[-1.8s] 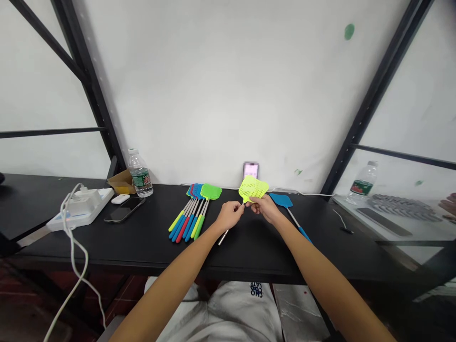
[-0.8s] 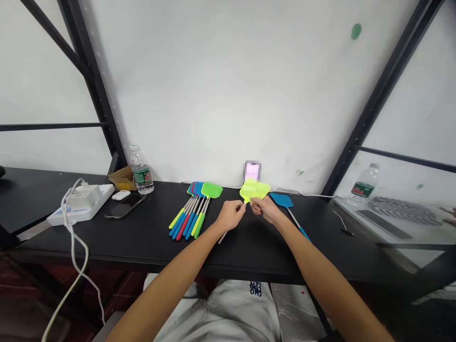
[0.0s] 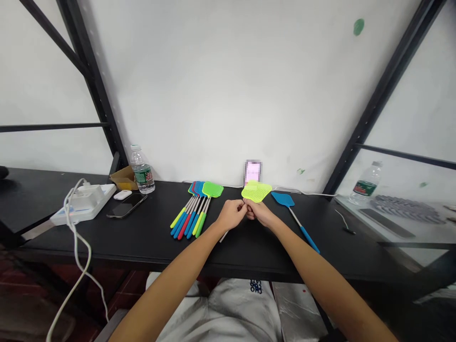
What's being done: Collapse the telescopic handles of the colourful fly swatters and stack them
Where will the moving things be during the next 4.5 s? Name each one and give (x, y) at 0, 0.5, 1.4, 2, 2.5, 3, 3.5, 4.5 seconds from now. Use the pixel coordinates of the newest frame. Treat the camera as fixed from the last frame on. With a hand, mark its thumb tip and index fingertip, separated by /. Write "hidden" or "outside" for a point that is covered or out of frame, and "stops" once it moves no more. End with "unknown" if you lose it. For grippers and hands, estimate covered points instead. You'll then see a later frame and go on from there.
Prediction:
yellow-green fly swatter: (249, 199) (256, 194) (283, 190) (280, 191) (276, 191) (266, 192) (264, 193) (275, 192)
left hand: (247, 205)/(244, 214) (249, 206)/(246, 214) (232, 209)/(224, 202) (239, 208)/(236, 211) (242, 207)/(240, 210) (246, 208)/(244, 211) (246, 208)/(244, 212) (240, 203)/(239, 208)
right hand: (242, 200)/(251, 208) (250, 195)/(257, 203) (277, 188)/(284, 192) (274, 189)/(280, 192) (270, 189)/(276, 194) (262, 190)/(269, 196) (259, 191)/(266, 198) (281, 186)/(288, 191)

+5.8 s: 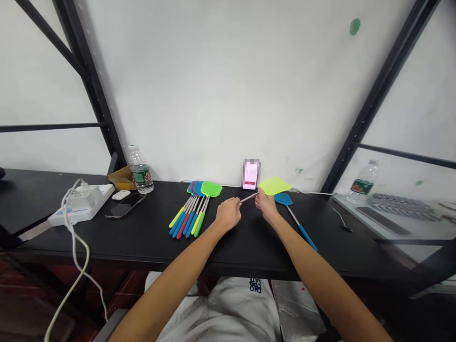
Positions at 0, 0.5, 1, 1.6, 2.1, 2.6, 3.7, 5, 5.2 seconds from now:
yellow-green fly swatter: (257, 193) (254, 194) (254, 194) (253, 192) (228, 179) (220, 194) (211, 202) (206, 200) (207, 201)
blue fly swatter head: (283, 199) (283, 199) (283, 199) (283, 199) (283, 199) (281, 197) (270, 198) (265, 198) (265, 199)
left hand: (238, 205)/(240, 208) (240, 204)/(239, 208) (243, 204)/(240, 210) (242, 203)/(239, 210) (226, 193)/(226, 195) (219, 203)/(217, 205) (214, 204)/(192, 194) (208, 203)/(195, 196) (210, 202)/(195, 196)
right hand: (257, 188)/(263, 198) (250, 191)/(252, 202) (251, 190)/(251, 201) (252, 191)/(252, 202) (275, 196)/(276, 198) (283, 206)/(288, 202) (276, 209)/(278, 205) (273, 209)/(274, 206) (273, 209)/(274, 206)

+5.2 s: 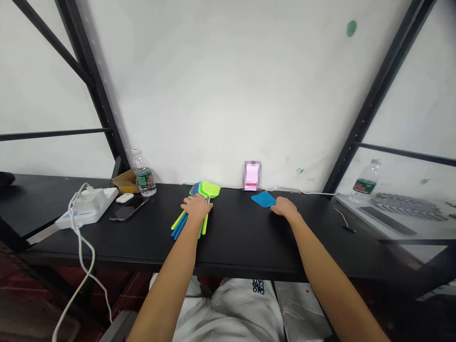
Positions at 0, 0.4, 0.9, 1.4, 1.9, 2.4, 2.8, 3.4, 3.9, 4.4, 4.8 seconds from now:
yellow-green fly swatter: (208, 202) (210, 203) (209, 203) (207, 203) (207, 204) (202, 202) stops
bunch of colourful fly swatters: (194, 209) (194, 209) (194, 209) (194, 209) (193, 209) (187, 207) stops
blue fly swatter head: (264, 199) (263, 200) (264, 199) (263, 199) (263, 199) (263, 200) (264, 200) (250, 199) (231, 199) (229, 198) (226, 197)
blue handle grip: hidden hidden hidden hidden hidden hidden hidden (309, 234) (287, 224) (278, 210) (274, 210)
left hand: (212, 204)/(196, 198) (213, 204)/(196, 198) (213, 205)/(193, 198) (213, 205)/(191, 200) (212, 205)/(191, 199) (205, 203)/(186, 197) stops
right hand: (274, 210)/(275, 206) (274, 210)/(275, 207) (274, 209)/(275, 206) (274, 210)/(275, 206) (274, 210)/(276, 206) (274, 210)/(275, 206) (274, 210)/(276, 206) (264, 208)/(263, 206) (248, 207)/(245, 207) (248, 203)/(244, 203) (242, 201)/(240, 202)

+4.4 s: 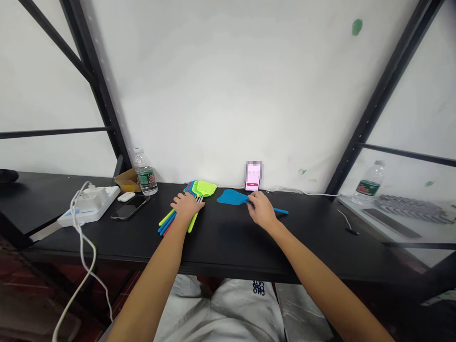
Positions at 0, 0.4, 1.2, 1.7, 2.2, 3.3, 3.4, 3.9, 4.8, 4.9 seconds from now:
blue fly swatter head: (232, 198) (228, 197) (266, 194) (282, 186) (288, 181) (278, 183) (274, 184) (261, 192) (257, 191) (257, 190)
metal telescopic rod: hidden hidden hidden (249, 198) (253, 200) (248, 210) (245, 213) (235, 224) (234, 227) (234, 228)
blue handle grip: (281, 211) (276, 210) (241, 197) (239, 203) (238, 210) (231, 209) (231, 210) (220, 217) stops
left hand: (204, 203)/(187, 196) (205, 202)/(187, 195) (219, 195)/(217, 197) (243, 211)/(239, 205) (242, 211)/(235, 214) (238, 206)/(234, 210) (242, 207)/(237, 212) (252, 207)/(248, 215) stops
right hand: (250, 203)/(246, 203) (244, 201)/(242, 202) (250, 195)/(245, 196) (259, 191)/(249, 196) (267, 187)/(257, 196) (264, 187)/(259, 199) (261, 188)/(256, 200) (250, 196)/(251, 205) stops

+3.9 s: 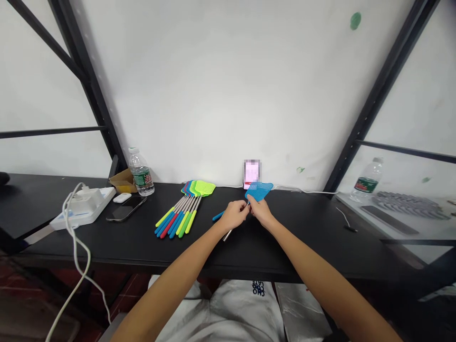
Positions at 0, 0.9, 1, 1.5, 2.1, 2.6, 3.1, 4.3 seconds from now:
blue fly swatter head: (259, 191) (255, 190) (255, 190) (256, 189) (263, 190) (252, 198) stops
left hand: (250, 206)/(246, 215) (247, 206)/(244, 215) (248, 206)/(245, 214) (250, 205)/(245, 213) (248, 210)/(243, 217) (249, 216)/(244, 222) stops
right hand: (248, 196)/(249, 205) (245, 194)/(250, 205) (245, 194)/(250, 205) (248, 192)/(250, 203) (258, 196)/(261, 204) (257, 203)/(258, 202) (256, 206)/(259, 207) (259, 199)/(260, 200)

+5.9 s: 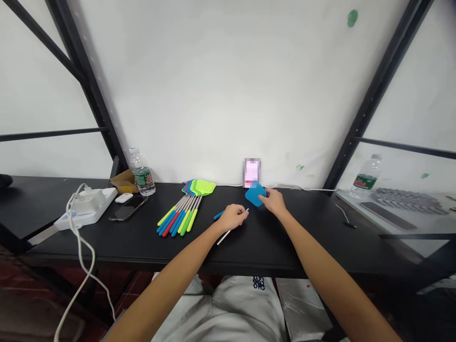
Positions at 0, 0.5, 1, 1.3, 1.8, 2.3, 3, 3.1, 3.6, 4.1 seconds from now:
metal telescopic rod: (232, 227) (232, 227) (232, 227) (232, 226) (255, 202) (254, 201) (264, 194) (264, 194) (257, 195) (255, 197)
blue handle grip: (219, 216) (219, 216) (219, 216) (219, 216) (219, 216) (219, 216) (229, 209) (229, 209) (234, 207) (233, 209)
left hand: (250, 212)/(245, 220) (249, 212)/(245, 220) (248, 212)/(243, 220) (248, 211)/(243, 220) (249, 211)/(243, 218) (248, 210)/(242, 218) (231, 210)/(224, 208) (230, 210)/(225, 209) (235, 207)/(232, 208) (236, 208)/(235, 209)
right hand: (261, 196)/(263, 198) (262, 193)/(264, 196) (243, 203)/(249, 213) (243, 204)/(250, 213) (265, 188)/(268, 198) (262, 187)/(266, 196) (278, 182)/(282, 189) (278, 182)/(282, 189) (271, 183)/(275, 190) (268, 182)/(273, 190)

